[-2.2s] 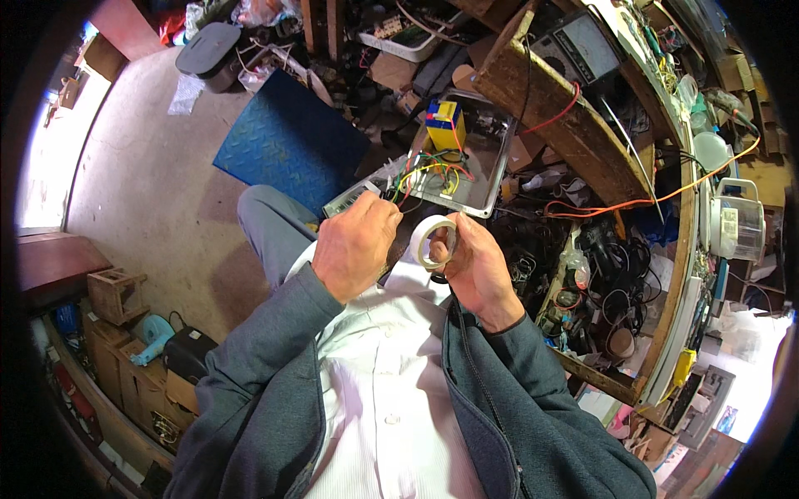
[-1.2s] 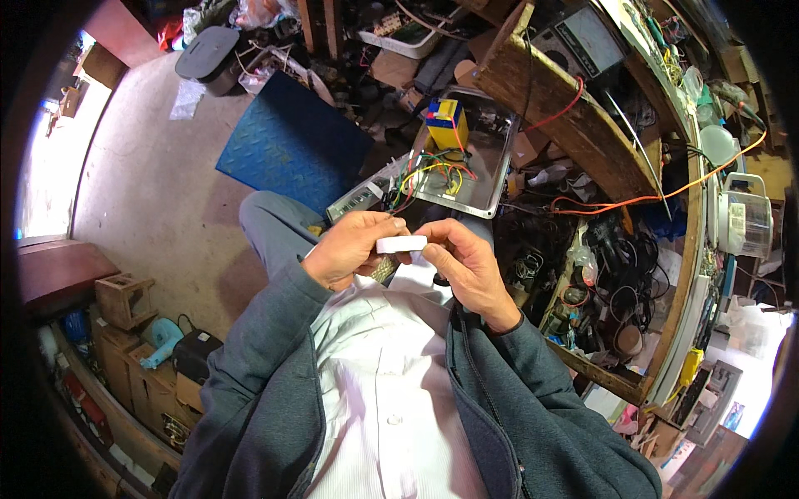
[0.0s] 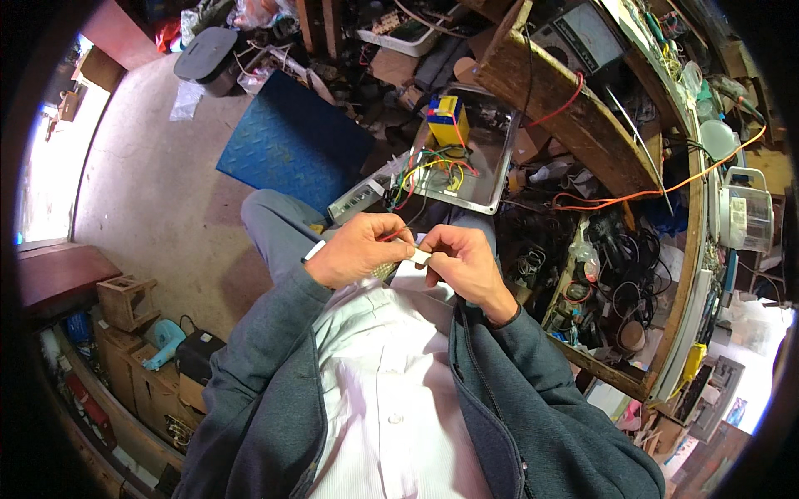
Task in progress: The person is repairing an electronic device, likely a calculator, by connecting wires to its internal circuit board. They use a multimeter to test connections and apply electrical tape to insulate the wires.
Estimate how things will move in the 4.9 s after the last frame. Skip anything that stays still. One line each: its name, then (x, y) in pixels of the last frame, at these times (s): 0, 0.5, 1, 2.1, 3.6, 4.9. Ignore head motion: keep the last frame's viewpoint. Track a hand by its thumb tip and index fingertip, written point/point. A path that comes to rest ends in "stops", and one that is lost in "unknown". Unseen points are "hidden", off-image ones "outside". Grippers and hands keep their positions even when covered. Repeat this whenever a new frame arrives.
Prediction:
white electrical tape roll: (417, 254) (413, 257) (413, 256) (401, 237) (403, 244) (409, 241)
thin red wire with spliced end: (392, 233) (391, 239) (390, 238) (393, 245) (393, 215) (390, 221)
left hand: (412, 251)/(409, 251) (409, 256)/(405, 252) (408, 258)/(404, 252) (408, 254)/(400, 246) (389, 233)/(398, 235) (376, 234)/(382, 228)
right hand: (426, 260)/(421, 257) (425, 257)/(419, 254) (425, 267)/(417, 255) (424, 252)/(431, 247) (417, 246)/(413, 228) (407, 240)/(398, 242)

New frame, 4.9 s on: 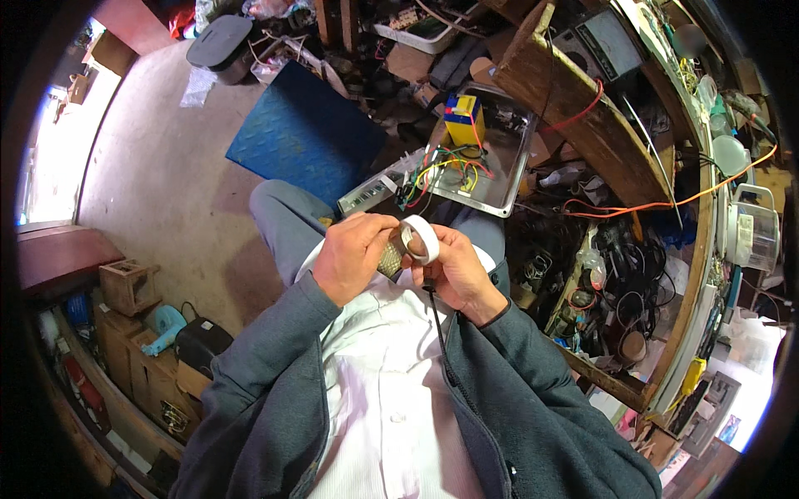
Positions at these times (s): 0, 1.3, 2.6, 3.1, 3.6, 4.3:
white electrical tape roll: (419, 240) (406, 201) (412, 202) (420, 222) (407, 208) (422, 224)
thin red wire with spliced end: (402, 218) (395, 227) (404, 228) (410, 229) (418, 232) (417, 213)
left hand: (387, 231)/(393, 226) (393, 238)/(390, 232) (405, 242)/(403, 234) (409, 224)/(410, 229) (410, 241)/(407, 238) (415, 225)/(422, 248)
right hand: (417, 239)/(408, 241) (415, 224)/(415, 199) (422, 223)/(432, 208) (426, 231)/(424, 229) (457, 220)/(447, 229) (432, 232)/(437, 233)

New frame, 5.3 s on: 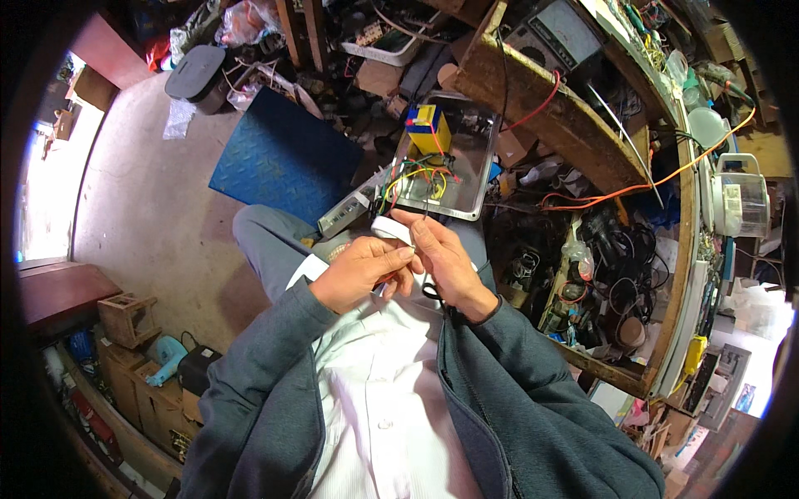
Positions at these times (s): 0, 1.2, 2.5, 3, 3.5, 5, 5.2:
thin red wire with spliced end: (407, 248) (407, 239) (389, 206) (393, 217) (379, 234) (398, 200) (397, 202)
multimeter probe with red tip and lead: hidden hidden hidden hidden hidden (517, 226) (483, 181)
left hand: (407, 251)/(415, 271) (404, 252)/(404, 252) (394, 217)/(396, 223) (401, 236)/(404, 237) (377, 253)/(383, 240) (426, 230)/(437, 213) (450, 226)/(457, 202)
right hand: (417, 223)/(395, 224) (408, 245)/(417, 252) (509, 174)/(515, 155) (604, 103)/(612, 102) (626, 103)/(627, 107) (583, 173)/(566, 183) (505, 152)/(494, 160)

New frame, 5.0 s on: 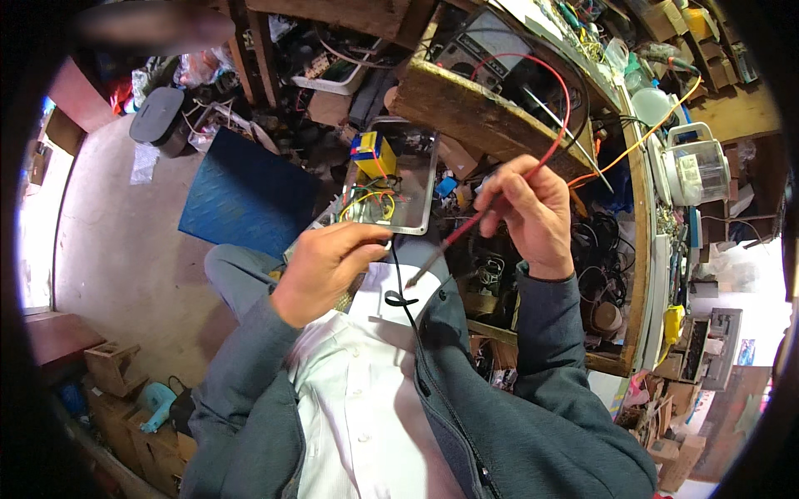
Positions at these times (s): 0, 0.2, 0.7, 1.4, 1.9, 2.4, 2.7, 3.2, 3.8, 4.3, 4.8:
thin red wire with spliced end: (347, 225) (347, 226) (346, 230) (344, 235) (344, 233) (344, 234) (349, 238) (359, 244) (371, 252) (373, 255) (366, 257)
multimeter probe with red tip and lead: (457, 233) (417, 196) (375, 245) (481, 237) (496, 216) (519, 184) (423, 251) (458, 246) (509, 238) (498, 239) (455, 232)
multimeter probe with black lead: hidden hidden hidden hidden hidden hidden hidden hidden (448, 226) (430, 235) (409, 226)
left hand: (376, 249)/(385, 232) (398, 242)/(402, 219) (383, 241)/(388, 245) (397, 283)/(404, 246) (383, 262)/(387, 271) (378, 259)/(384, 269) (371, 241)/(381, 250) (374, 234)/(380, 225) (356, 243)/(362, 229) (365, 257)/(375, 243) (352, 255)/(361, 243)
right hand: (513, 174)/(498, 185) (434, 167)/(426, 176) (388, 273)/(383, 247) (458, 260)/(455, 259) (520, 207)/(494, 204) (581, 202)/(533, 177) (405, 263)/(401, 234) (375, 253)/(379, 245) (491, 205)/(474, 213) (462, 208)/(453, 216) (436, 224)/(431, 206)

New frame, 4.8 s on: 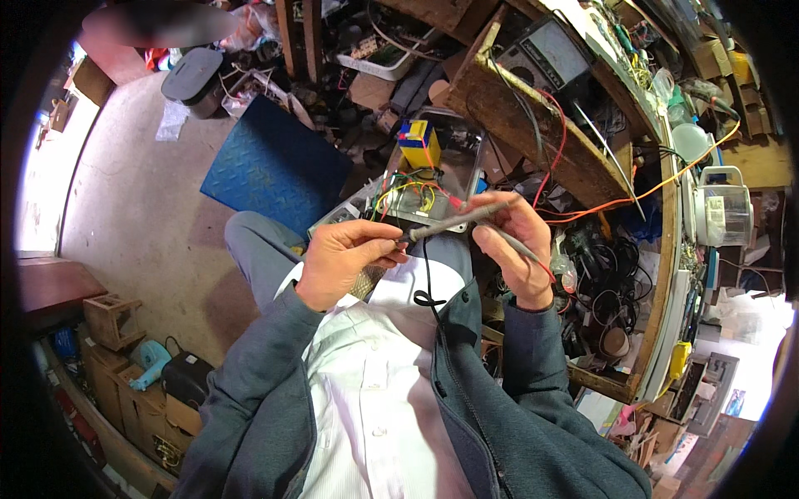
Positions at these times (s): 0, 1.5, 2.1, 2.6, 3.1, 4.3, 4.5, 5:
thin red wire with spliced end: (401, 246) (390, 252) (393, 241) (409, 245) (381, 202) (370, 221) stops
multimeter probe with red tip and lead: (499, 235) (455, 203) (466, 203) (483, 225) (491, 231) (482, 220) (481, 219) (478, 211)
multimeter probe with black lead: (452, 221) (413, 187) (429, 199) (518, 210) (511, 207) (354, 134) stops
left hand: (388, 242)/(397, 231) (361, 232)/(368, 222) (371, 235)/(380, 225) (400, 239)/(411, 232) (386, 224)/(393, 215) (389, 134)/(395, 129) (388, 135)/(395, 130) (383, 131)/(391, 128)
right hand: (482, 223)/(479, 204) (434, 202)/(443, 198) (450, 197)/(456, 191) (523, 202)/(504, 204) (501, 207)/(497, 203) (486, 210)/(485, 209) (488, 208)/(487, 208) (473, 203)/(478, 207)

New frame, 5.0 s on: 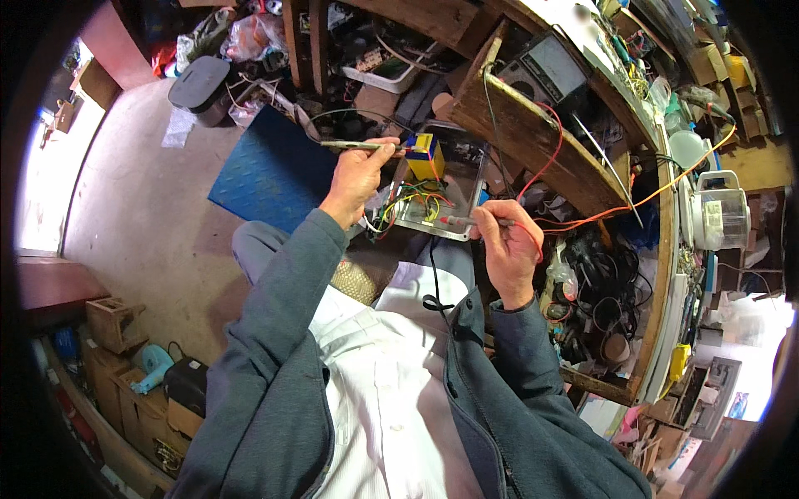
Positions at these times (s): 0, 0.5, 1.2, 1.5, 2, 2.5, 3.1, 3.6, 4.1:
right hand: (476, 213)/(481, 217) (459, 212)/(471, 215) (452, 214)/(465, 215) (456, 213)/(468, 215) (455, 214)/(468, 216) (461, 211)/(471, 216) (461, 212)/(472, 218) (459, 213)/(471, 217) (484, 203)/(485, 211)

